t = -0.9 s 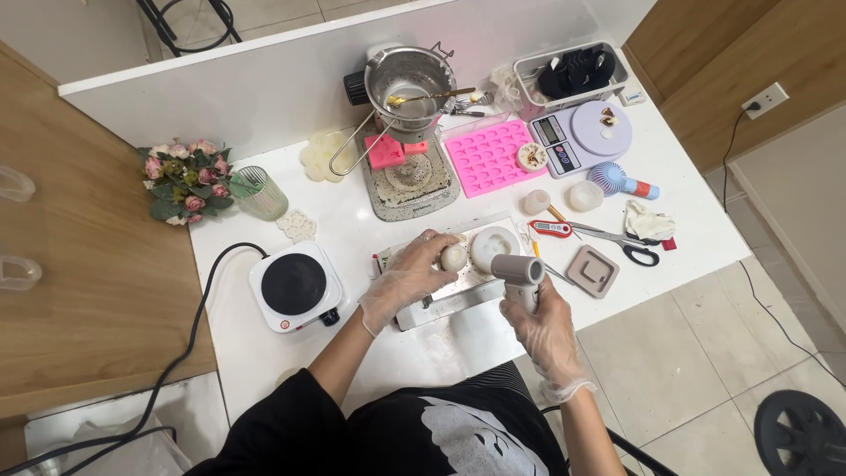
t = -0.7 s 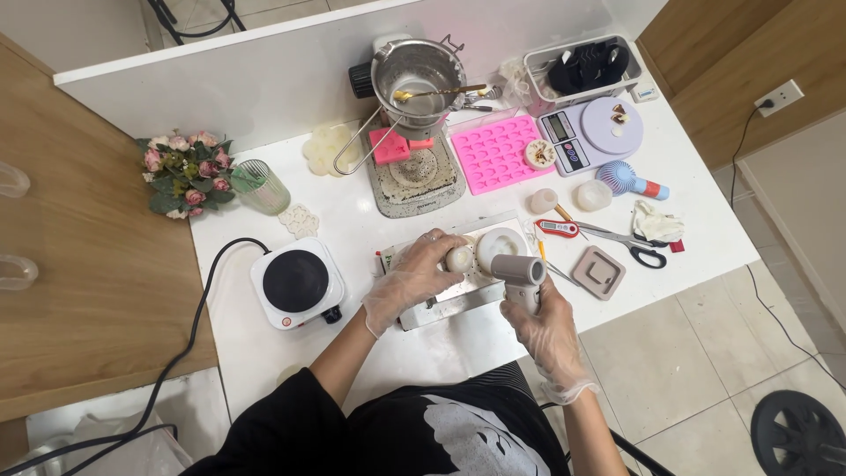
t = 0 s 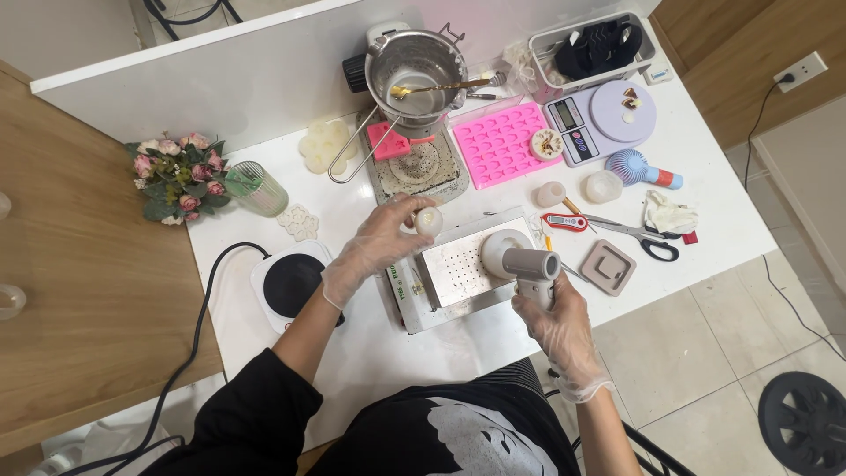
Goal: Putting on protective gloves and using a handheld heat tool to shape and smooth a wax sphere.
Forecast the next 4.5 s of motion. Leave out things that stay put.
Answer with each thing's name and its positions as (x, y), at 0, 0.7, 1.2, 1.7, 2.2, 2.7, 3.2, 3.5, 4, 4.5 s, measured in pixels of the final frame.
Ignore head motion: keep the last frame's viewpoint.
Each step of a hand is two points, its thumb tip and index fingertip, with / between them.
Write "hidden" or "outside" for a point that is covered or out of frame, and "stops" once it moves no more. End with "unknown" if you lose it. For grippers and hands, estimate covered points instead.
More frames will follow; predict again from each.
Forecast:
white wax sphere: (428, 221) (426, 247) (406, 200) (427, 170) (425, 162) stops
grey handheld heat gun: (533, 270) (518, 274) (524, 283) (534, 278) (528, 270) (528, 275) (544, 275) (516, 276) (488, 289) (481, 288)
steel melting pot with gold spoon: (415, 77) (415, 77) (415, 77) (415, 77) (415, 77) (435, 65) (407, 57) (321, 140) (279, 262) (277, 274)
left hand: (429, 241)/(433, 207) (428, 273)/(435, 229) (412, 221)/(407, 188) (433, 181)/(430, 163) (406, 183)/(398, 157) (364, 102)/(394, 134) (352, 126)/(382, 148) (274, 222)/(312, 241) (257, 326)/(283, 338) (250, 339)/(277, 348)
right hand: (513, 304)/(525, 286) (501, 308)/(512, 289) (504, 315)/(517, 295) (516, 310)/(529, 276) (512, 302)/(523, 272) (511, 306)/(520, 273) (523, 308)/(532, 282) (499, 313)/(506, 287) (475, 326)/(481, 293) (470, 326)/(476, 293)

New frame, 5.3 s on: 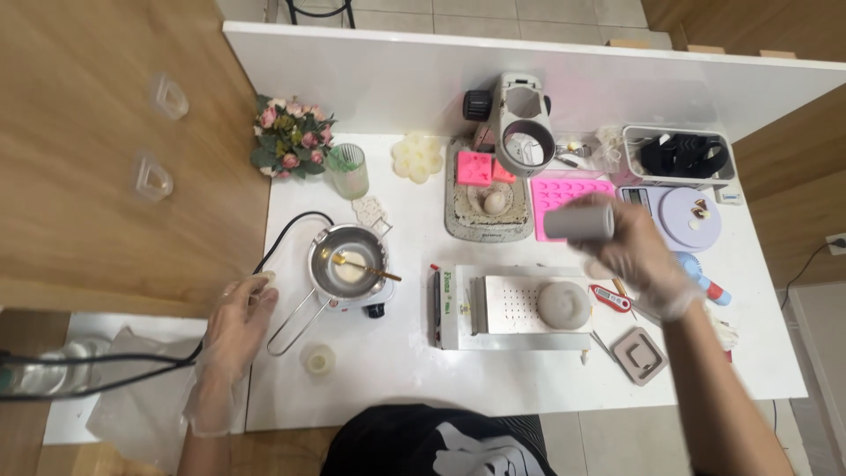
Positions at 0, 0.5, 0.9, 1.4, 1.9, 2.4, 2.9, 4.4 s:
grey handheld heat gun: (582, 223) (540, 142) (540, 136) (544, 112) (544, 104) (540, 104) (526, 112) (526, 112)
left hand: (278, 290)/(271, 285) (389, 223)/(396, 215) (478, 163)/(482, 157) (551, 141)/(537, 106) (552, 143)/(529, 101) (537, 154)/(523, 90) (471, 154)/(473, 123) (475, 328)/(470, 300)
right hand: (563, 248)/(553, 211) (533, 147)/(523, 139) (528, 154)/(520, 131) (538, 141)/(530, 58) (567, 99)/(545, 100) (562, 109)/(545, 105) (625, 143)/(602, 137) (695, 403)/(676, 392)

